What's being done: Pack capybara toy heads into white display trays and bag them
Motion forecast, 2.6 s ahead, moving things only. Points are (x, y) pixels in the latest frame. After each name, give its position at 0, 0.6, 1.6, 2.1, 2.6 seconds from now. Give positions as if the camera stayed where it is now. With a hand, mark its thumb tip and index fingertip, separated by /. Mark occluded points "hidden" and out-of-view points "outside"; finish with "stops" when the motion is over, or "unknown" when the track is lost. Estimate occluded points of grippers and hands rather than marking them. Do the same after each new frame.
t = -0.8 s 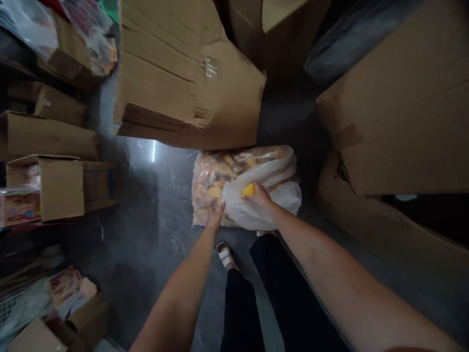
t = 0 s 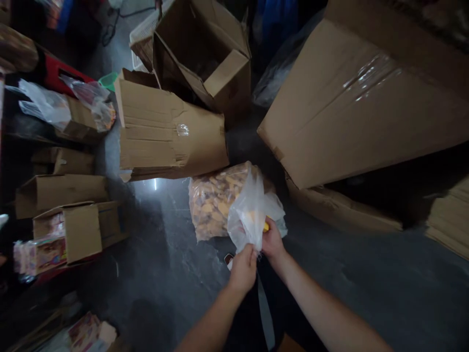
white plastic bag: (253, 213) (233, 277) (238, 292) (269, 293) (250, 272)
yellow handheld tool: (264, 226) (241, 290) (242, 332) (315, 350) hidden
left hand: (254, 251)/(257, 254) (190, 337)/(198, 324) (226, 274)/(218, 286) (264, 311)/(263, 280) (223, 248)/(226, 247)
right hand: (261, 217)/(250, 219) (244, 288)/(242, 278) outside/(238, 320) outside/(300, 316) unknown

